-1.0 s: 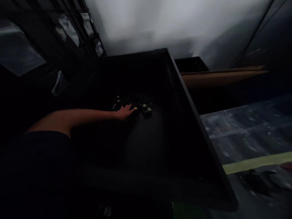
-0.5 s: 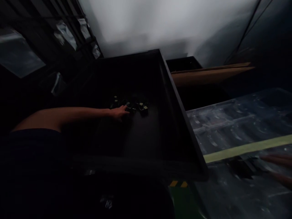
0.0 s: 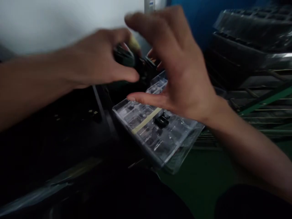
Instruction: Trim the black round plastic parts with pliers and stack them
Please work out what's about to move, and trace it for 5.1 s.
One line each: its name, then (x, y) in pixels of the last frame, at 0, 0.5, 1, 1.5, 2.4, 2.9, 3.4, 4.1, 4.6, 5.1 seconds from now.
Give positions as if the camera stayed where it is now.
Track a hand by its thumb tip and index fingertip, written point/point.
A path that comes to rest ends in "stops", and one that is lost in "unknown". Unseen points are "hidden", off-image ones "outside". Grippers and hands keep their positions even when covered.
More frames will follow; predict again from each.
black plastic part: (145, 72) (203, 104) (198, 118) (193, 123) (192, 120) stops
black plastic part: (125, 58) (174, 104) (176, 106) (175, 108) (180, 105) hidden hidden hidden hidden (176, 109)
black plastic part: hidden hidden hidden hidden hidden hidden (78, 118) (33, 73) (73, 88) (131, 110)
black plastic part: hidden hidden hidden hidden hidden hidden hidden (90, 111) (117, 103) (186, 83)
left hand: (141, 79)/(144, 63) (188, 106)/(178, 102) (177, 109)/(174, 97) (178, 111)/(173, 103) (150, 68)/(147, 65) (53, 94)/(52, 93) (84, 122)/(84, 112) (25, 70)/(33, 73) unknown
right hand: (126, 95)/(125, 32) (194, 111)/(193, 96) (189, 125)/(192, 113) (193, 118)/(189, 118) (182, 101)/(173, 99) unknown

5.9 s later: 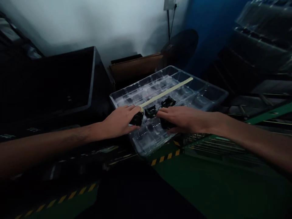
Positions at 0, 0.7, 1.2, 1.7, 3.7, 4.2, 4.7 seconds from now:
black plastic part: (167, 123) (166, 129) stops
black plastic part: hidden hidden hidden hidden (50, 80) (89, 78) (147, 75)
black plastic part: hidden hidden hidden hidden (83, 97) (123, 96) (199, 95)
left hand: (139, 125)/(141, 112) (133, 126)/(140, 120) (137, 124)/(139, 117) (136, 119)/(135, 111) (45, 79)/(51, 78) unknown
right hand: (165, 130)/(153, 117) (159, 127)/(163, 123) (167, 121)/(166, 119) (154, 119)/(146, 102) (80, 97)/(80, 97) unknown

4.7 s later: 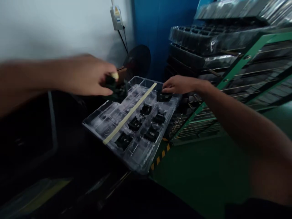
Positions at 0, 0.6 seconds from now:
black plastic part: (116, 90) (154, 96)
black plastic part: (164, 96) (167, 106)
left hand: (117, 91)/(117, 81) (153, 99)/(149, 93)
right hand: (161, 89)/(163, 92) (172, 99)/(168, 101)

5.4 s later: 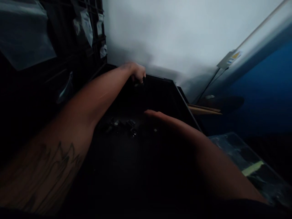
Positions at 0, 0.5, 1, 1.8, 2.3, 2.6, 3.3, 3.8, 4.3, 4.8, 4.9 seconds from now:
black plastic part: (138, 82) (173, 112) (232, 164) (227, 170) (224, 169) (221, 169) (233, 166) (233, 165) (214, 166) stops
black plastic part: hidden hidden (249, 169) (243, 165) (245, 165) (247, 165) (255, 162) (254, 166) (234, 165) stops

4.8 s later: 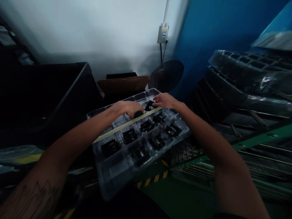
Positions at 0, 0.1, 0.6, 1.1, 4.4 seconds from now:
black plastic part: (138, 114) (138, 113) (138, 105) (138, 102) (126, 116)
left hand: (131, 117)/(142, 114) (131, 116)/(142, 112) (136, 111)/(135, 101) (138, 109)/(135, 99) (97, 66)/(112, 57)
right hand: (153, 104)/(152, 101) (151, 106)/(151, 103) (154, 104)/(150, 102) (143, 103)/(141, 98) (177, 92)/(184, 86)

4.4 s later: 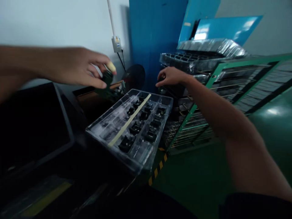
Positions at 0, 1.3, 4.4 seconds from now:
black plastic part: (109, 87) (150, 105) (145, 100)
black plastic part: (163, 84) (168, 105) (156, 100)
left hand: (101, 78)/(104, 69) (155, 101)/(152, 97) (100, 100)/(93, 104)
right hand: (156, 84)/(157, 79) (158, 102)/(163, 97) (116, 120)/(112, 109)

